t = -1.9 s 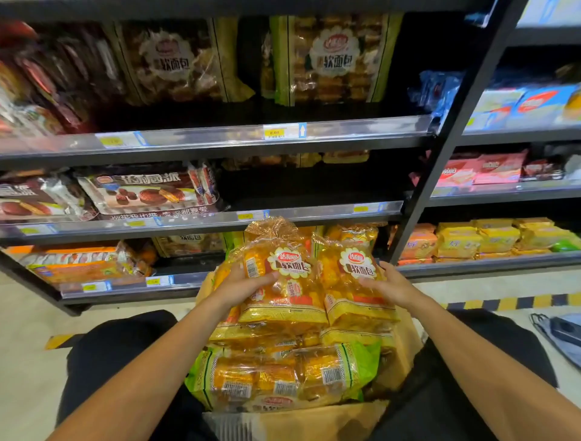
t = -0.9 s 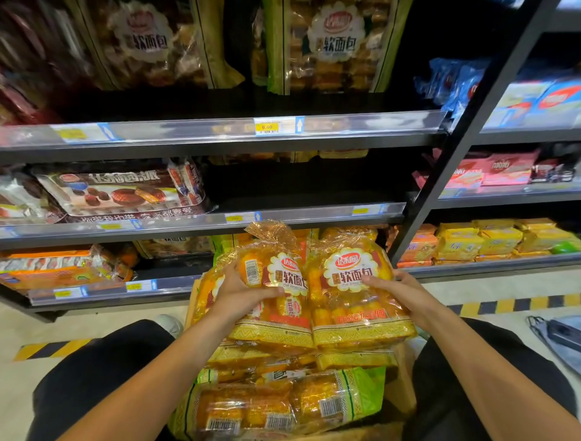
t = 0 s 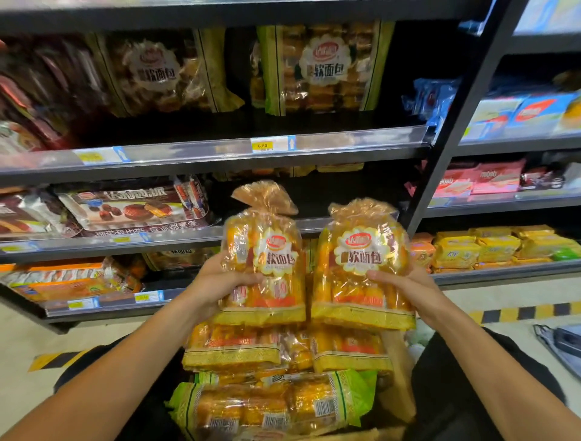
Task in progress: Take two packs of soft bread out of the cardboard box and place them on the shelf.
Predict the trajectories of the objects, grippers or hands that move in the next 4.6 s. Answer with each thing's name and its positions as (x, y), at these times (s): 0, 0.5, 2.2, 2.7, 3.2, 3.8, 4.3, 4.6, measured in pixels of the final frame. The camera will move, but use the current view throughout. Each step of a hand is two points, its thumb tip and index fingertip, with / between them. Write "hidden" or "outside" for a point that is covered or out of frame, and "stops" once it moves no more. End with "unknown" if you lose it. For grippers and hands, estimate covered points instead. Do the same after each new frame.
yellow soft bread bag with gold top: (263, 264) (272, 235) hidden hidden hidden (331, 177) hidden hidden
yellow soft bread bag with gold top: (361, 268) (382, 220) hidden hidden hidden (367, 228) (357, 188) (353, 189)
left hand: (264, 279)/(256, 255) (265, 256)/(257, 236) unknown
right hand: (370, 274)/(376, 254) (380, 234)/(401, 219) unknown

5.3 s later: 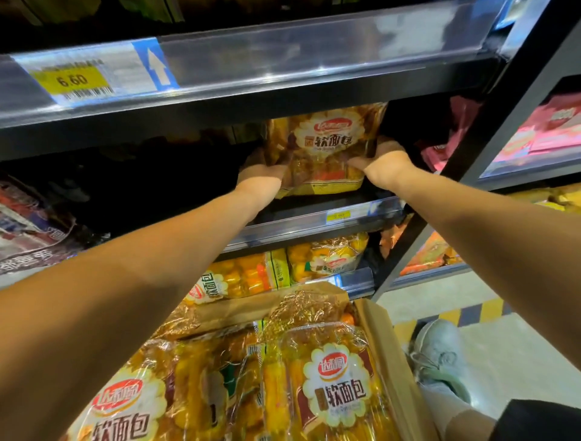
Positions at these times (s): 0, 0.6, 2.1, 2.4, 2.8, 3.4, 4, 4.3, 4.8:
yellow soft bread bag with gold top: (127, 414) (127, 414) outside outside outside outside outside outside (324, 354)
yellow soft bread bag with gold top: (331, 396) (331, 396) (333, 405) (330, 411) (320, 410) (318, 416) (350, 324) (439, 275) outside
left hand: (289, 145)/(266, 147) (208, 256)/(197, 212) outside/(89, 408) outside/(102, 410) outside/(105, 403) outside/(100, 411) (54, 439)/(55, 359) (156, 397)/(107, 308) (244, 280)/(274, 210)
right hand: (343, 156)/(369, 150) (354, 256)/(380, 199) (323, 411)/(353, 345) (331, 420)/(346, 389) (319, 413)/(345, 354) outside/(321, 370) (371, 356)/(397, 288) (486, 302)/(518, 238) outside

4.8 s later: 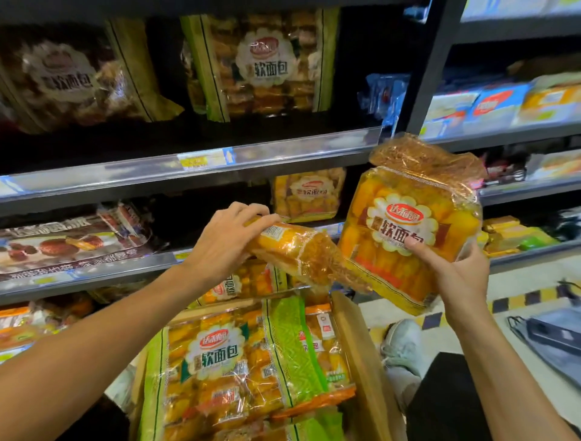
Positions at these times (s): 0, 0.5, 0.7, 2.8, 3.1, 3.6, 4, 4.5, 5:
yellow soft bread bag with gold top: (290, 250) (317, 225) (318, 205) (294, 177) (294, 177) (294, 177) hidden hidden hidden
yellow soft bread bag with gold top: (409, 235) (436, 229) (434, 220) (364, 225) (339, 231) (331, 205) (327, 203) (322, 201) (322, 199)
left hand: (261, 251)/(277, 216) (278, 231)/(273, 206) (283, 228)/(277, 203) (300, 215)/(305, 205) (308, 249)/(302, 218) (300, 230)/(286, 202) unknown
right hand: (411, 240)/(438, 221) (433, 235)/(463, 219) (430, 227)/(463, 208) (367, 237)/(386, 215) (344, 241)/(360, 216) (345, 204)/(350, 195) unknown

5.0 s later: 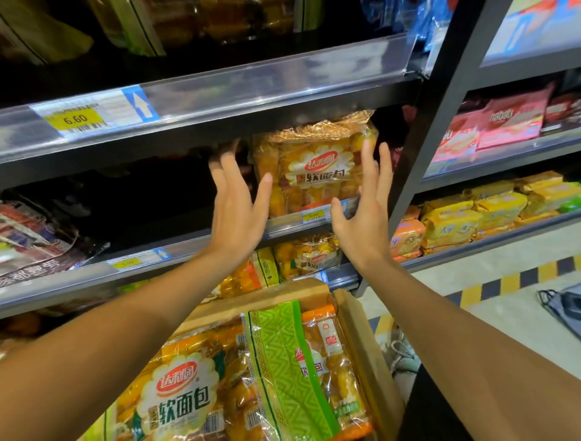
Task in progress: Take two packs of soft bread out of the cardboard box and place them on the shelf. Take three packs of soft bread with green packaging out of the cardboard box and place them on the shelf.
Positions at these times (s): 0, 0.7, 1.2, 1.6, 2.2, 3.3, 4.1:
green-edged soft bread pack: (200, 400) (200, 400) (200, 400) (200, 400) (194, 418) (122, 387) (114, 220)
left hand: (271, 173)/(245, 147) (274, 187)/(271, 157) (222, 266)/(221, 210) (108, 401)/(97, 347) (126, 438)/(119, 407) (48, 418)/(25, 390) (69, 249)/(41, 243)
right hand: (338, 199)/(370, 143) (323, 188)/(329, 155) (326, 210)/(326, 157) (289, 361)/(263, 312) (242, 401)/(282, 335) (213, 390)/(268, 385) (188, 218)/(219, 213)

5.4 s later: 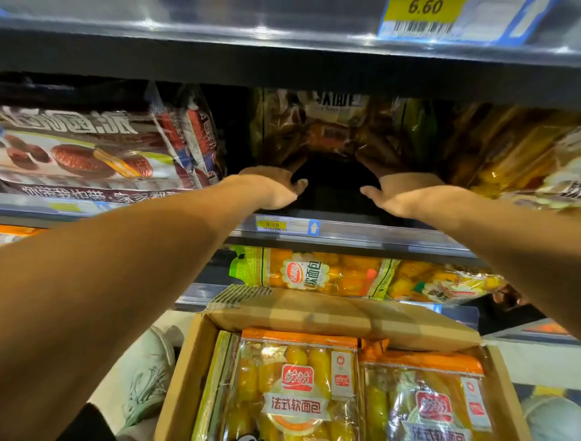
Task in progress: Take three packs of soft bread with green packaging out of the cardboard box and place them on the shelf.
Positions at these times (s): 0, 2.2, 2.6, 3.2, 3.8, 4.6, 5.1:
green-edged soft bread pack: (336, 120) (351, 133) (351, 133) (351, 133) (351, 133) hidden hidden
green-edged soft bread pack: hidden outside outside outside (364, 407) (349, 185) (350, 158)
right hand: (363, 185)/(365, 160) outside outside outside/(467, 435) outside/(489, 385) (446, 213)/(486, 213) (399, 165)/(466, 158)

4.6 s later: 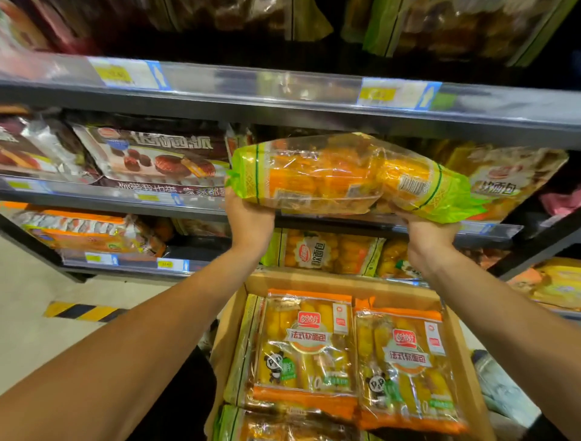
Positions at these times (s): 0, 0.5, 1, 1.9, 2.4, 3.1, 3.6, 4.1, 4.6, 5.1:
green-edged soft bread pack: (343, 180) (344, 165) (339, 158) stops
green-edged soft bread pack: (290, 429) (290, 429) (290, 429) (290, 429) (290, 429) (290, 429) (290, 429) (308, 435) (302, 437) (319, 439)
left hand: (237, 174)/(252, 171) (298, 176)/(272, 156) (318, 207)/(317, 176) (296, 176)/(317, 160) (302, 169)/(324, 126) (317, 202)/(317, 160) (306, 362)/(315, 309) outside/(269, 419) (232, 425)/(236, 415) (254, 438)/(260, 429)
right hand: (404, 200)/(433, 202) (375, 170)/(420, 167) (354, 203)/(353, 186) (380, 189)/(345, 165) (368, 186)/(366, 160) (364, 219)/(366, 170) (396, 382)/(393, 314) outside outside/(383, 430) outside

